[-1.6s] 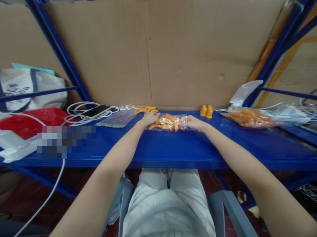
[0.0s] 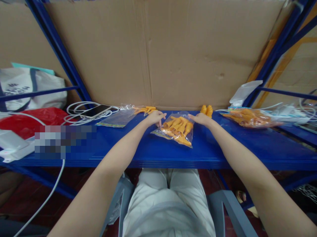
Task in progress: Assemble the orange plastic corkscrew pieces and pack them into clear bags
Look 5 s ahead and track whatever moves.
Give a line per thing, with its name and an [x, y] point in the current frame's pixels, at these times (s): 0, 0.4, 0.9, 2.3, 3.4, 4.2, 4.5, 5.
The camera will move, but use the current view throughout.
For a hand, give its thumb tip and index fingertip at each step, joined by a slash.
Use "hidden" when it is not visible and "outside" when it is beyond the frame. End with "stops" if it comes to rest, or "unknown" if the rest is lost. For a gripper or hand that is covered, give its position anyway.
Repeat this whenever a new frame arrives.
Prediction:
clear bag of orange corkscrews: [176, 129] [176, 130] [174, 131] [173, 136] [174, 134] [174, 134] [173, 134] [171, 132]
left hand: [166, 114]/[165, 119] [169, 115]/[168, 115] [164, 114]/[164, 116] [163, 121]/[162, 118] [162, 120]/[162, 116] [164, 121]/[159, 119] [163, 119]/[158, 118] [160, 121]/[158, 118]
right hand: [187, 114]/[192, 118] [184, 117]/[189, 121] [182, 116]/[184, 118] [183, 122]/[183, 121] [183, 120]/[189, 117] [182, 121]/[188, 122] [181, 122]/[188, 121] [184, 120]/[188, 119]

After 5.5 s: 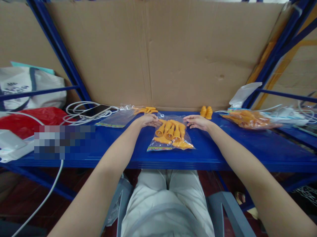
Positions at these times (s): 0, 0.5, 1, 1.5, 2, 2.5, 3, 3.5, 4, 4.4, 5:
left hand: [160, 123]/[158, 119] [160, 122]/[158, 119] [160, 120]/[157, 118] [161, 119]/[158, 117] [163, 119]/[160, 117] [162, 120]/[158, 117] [162, 120]/[160, 117] [157, 120]/[162, 121] [167, 121]/[165, 121] [166, 121]/[172, 121] [171, 122]/[177, 122]
right hand: [185, 121]/[184, 118] [185, 121]/[186, 117] [184, 121]/[185, 120] [186, 121]/[186, 120] [182, 122]/[185, 122] [183, 122]/[185, 120] [183, 123]/[185, 120] [186, 120]/[185, 123] [178, 120]/[178, 118] [178, 121]/[173, 122] [177, 120]/[176, 122]

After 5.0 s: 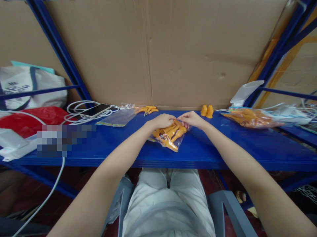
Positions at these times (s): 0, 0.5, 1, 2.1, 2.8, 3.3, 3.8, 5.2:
clear bag of orange corkscrews: [169, 134] [172, 136] [174, 136] [199, 114] [266, 115] hidden hidden [252, 114]
left hand: [171, 121]/[177, 121] [174, 119]/[179, 121] [174, 119]/[182, 121] [161, 106]/[165, 105] [168, 116]/[172, 112] [165, 119]/[169, 115] [166, 120]/[171, 119] [153, 117]/[154, 117]
right hand: [177, 119]/[177, 121] [183, 117]/[182, 121] [178, 117]/[171, 120] [212, 105]/[204, 104] [301, 109]/[301, 101] unknown

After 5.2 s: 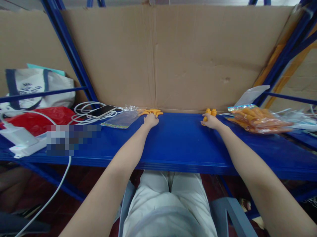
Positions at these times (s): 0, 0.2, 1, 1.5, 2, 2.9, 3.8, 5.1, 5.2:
orange T-handle corkscrew: hidden hidden hidden hidden [159, 120] [169, 119] stops
orange T-handle corkscrew: [157, 113] [156, 113] [160, 115] [165, 117] [166, 116] hidden hidden hidden hidden
orange plastic corkscrew sleeve: [205, 118] [205, 119] [205, 119] [205, 119] [205, 119] [190, 120] [191, 121] [184, 117] [184, 117]
left hand: [156, 119]/[158, 119] [158, 118]/[160, 119] [161, 121]/[164, 119] [158, 120]/[161, 120] [157, 121]/[160, 117] [167, 121]/[168, 118] [169, 121]/[168, 119] [171, 119]/[170, 117] [171, 120]/[170, 117]
right hand: [201, 121]/[201, 115] [201, 121]/[201, 115] [201, 121]/[200, 116] [201, 121]/[200, 116] [200, 122]/[203, 118] [189, 124]/[186, 120] [191, 123]/[188, 120] [186, 119]/[185, 111] [185, 119]/[185, 113]

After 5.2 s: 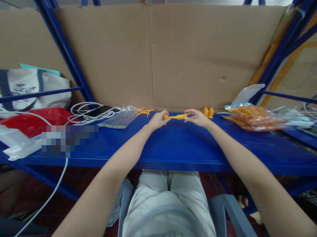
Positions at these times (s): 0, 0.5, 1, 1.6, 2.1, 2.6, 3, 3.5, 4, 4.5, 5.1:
orange T-handle corkscrew: [168, 117] [168, 118] [168, 118] [169, 117] [169, 117] [169, 117] [172, 115] [186, 113] stops
orange plastic corkscrew sleeve: [181, 117] [181, 118] [182, 118] [182, 117] [182, 117] [182, 117] [185, 114] [190, 115] [188, 119] [191, 119] [191, 119]
left hand: [169, 119]/[168, 116] [169, 120]/[168, 117] [170, 120]/[169, 117] [171, 119]/[169, 116] [171, 119]/[170, 116] [171, 119]/[169, 116] [168, 115]/[168, 108] [161, 121]/[163, 117] [161, 121]/[163, 120] stops
right hand: [183, 118]/[182, 112] [183, 118]/[184, 117] [183, 115]/[185, 120] [183, 116]/[185, 118] [184, 110]/[186, 120] [184, 115]/[184, 117] [186, 112]/[188, 112] [190, 117]/[186, 113] [190, 120]/[183, 117] [201, 117]/[199, 108] [204, 115]/[203, 110]

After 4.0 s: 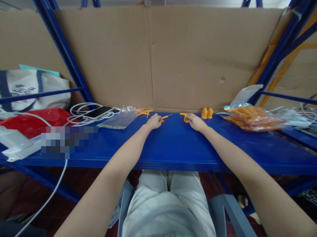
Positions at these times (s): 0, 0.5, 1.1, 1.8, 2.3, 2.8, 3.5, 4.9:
orange plastic corkscrew sleeve: [210, 115] [207, 115] [205, 114] [203, 118] [202, 118] [191, 116] [188, 117] [184, 118]
right hand: [189, 120]/[183, 118] [201, 118]/[199, 109] [203, 115]/[202, 110] [203, 115]/[203, 111] [197, 122]/[200, 120] [192, 119]/[189, 116] [189, 120]/[186, 116] [184, 120]/[181, 116]

